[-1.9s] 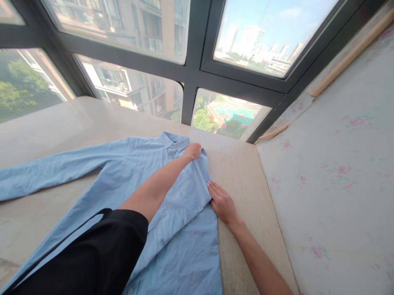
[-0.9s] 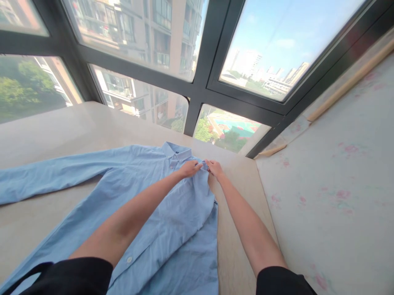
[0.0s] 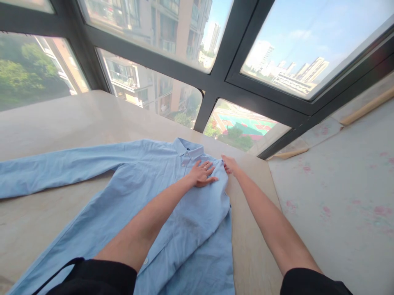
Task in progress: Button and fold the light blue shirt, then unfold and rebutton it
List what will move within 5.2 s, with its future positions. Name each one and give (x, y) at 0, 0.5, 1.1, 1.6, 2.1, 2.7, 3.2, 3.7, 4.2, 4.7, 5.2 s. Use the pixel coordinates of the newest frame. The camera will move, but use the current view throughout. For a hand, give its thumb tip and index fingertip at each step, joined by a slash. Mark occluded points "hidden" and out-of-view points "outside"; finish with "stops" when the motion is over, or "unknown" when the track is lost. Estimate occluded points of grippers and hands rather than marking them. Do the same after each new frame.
light blue button-up shirt: (167, 213) (167, 211) (168, 211) (168, 214) (168, 217) (169, 218) (164, 213) (162, 210) (162, 211) (166, 217) (164, 225)
left hand: (217, 177)/(215, 169) (217, 168)/(218, 166) (214, 165)/(212, 167) (218, 176)/(213, 178) (203, 179)/(201, 176) (204, 175)/(200, 175) (216, 164)/(212, 164) (217, 165)/(220, 164) (220, 173)/(220, 163) (216, 169)/(211, 158) (177, 201)/(168, 193)
right hand: (219, 158)/(220, 164) (224, 166)/(224, 162) (221, 171)/(218, 164) (223, 178)/(223, 174) (215, 184)/(218, 187) (224, 180)/(221, 182) (217, 172)/(215, 168) (217, 178)/(215, 171) (210, 211)/(210, 195) (210, 227)/(213, 204) (215, 217)/(212, 203)

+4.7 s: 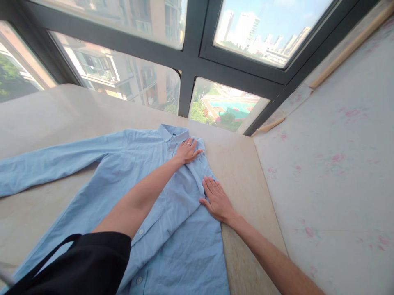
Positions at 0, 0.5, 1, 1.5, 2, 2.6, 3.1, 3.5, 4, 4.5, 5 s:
light blue button-up shirt: (158, 198) (157, 205) (153, 210) (153, 206) (154, 206) (156, 196) (156, 195) (157, 194) (159, 191) (161, 188) (159, 188)
left hand: (201, 150)/(196, 140) (164, 181)/(156, 177) (126, 234)/(115, 247) (94, 270)/(91, 273) (170, 211)/(163, 192) (168, 212)/(165, 193) (168, 213)/(165, 193) (166, 208)/(165, 194) (183, 135)/(182, 133) (190, 135)/(187, 136) (195, 133)/(191, 129)
right hand: (199, 200)/(201, 181) (203, 191)/(201, 181) (194, 167)/(197, 160) (195, 164)/(198, 159) (185, 152)/(192, 143) (191, 151)/(196, 142) (198, 147)/(191, 142) (206, 143)/(199, 146) (205, 144)/(197, 146) (207, 147)/(204, 150) (204, 142)/(199, 134)

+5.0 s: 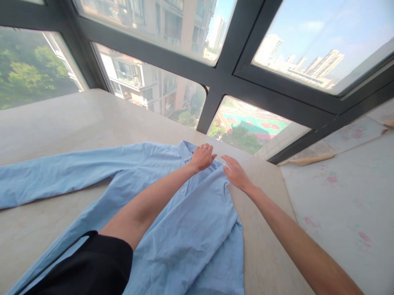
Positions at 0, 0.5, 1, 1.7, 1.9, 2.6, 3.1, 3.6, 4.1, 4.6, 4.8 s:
light blue button-up shirt: (166, 216) (167, 218) (164, 220) (160, 218) (161, 218) (162, 218) (163, 220) (164, 220) (163, 223) stops
left hand: (216, 155)/(211, 150) (214, 195)/(213, 179) stops
right hand: (225, 167)/(220, 157) (216, 172)/(220, 163) (230, 190)/(229, 194) (224, 183)/(225, 189) (224, 184)/(224, 188) (224, 186)/(224, 188) (225, 188)/(225, 191) (231, 189)/(235, 193) (229, 203)/(234, 205) (229, 204)/(240, 206) (235, 207)/(237, 208)

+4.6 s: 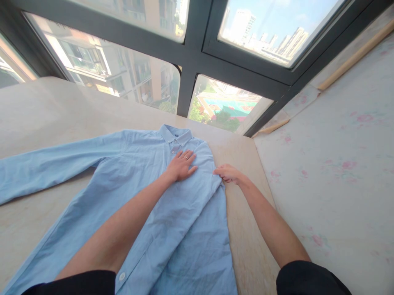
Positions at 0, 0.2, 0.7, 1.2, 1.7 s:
light blue button-up shirt: (155, 201) (155, 201) (155, 201) (157, 203) (161, 206)
left hand: (197, 167)/(196, 155) (197, 167)/(196, 155) (197, 167)/(195, 155) (195, 165)/(195, 154) (184, 174)/(181, 165)
right hand: (212, 174)/(221, 173) (217, 174)/(219, 175) (223, 183)/(217, 179) (223, 187)/(218, 176) (209, 192)/(209, 178)

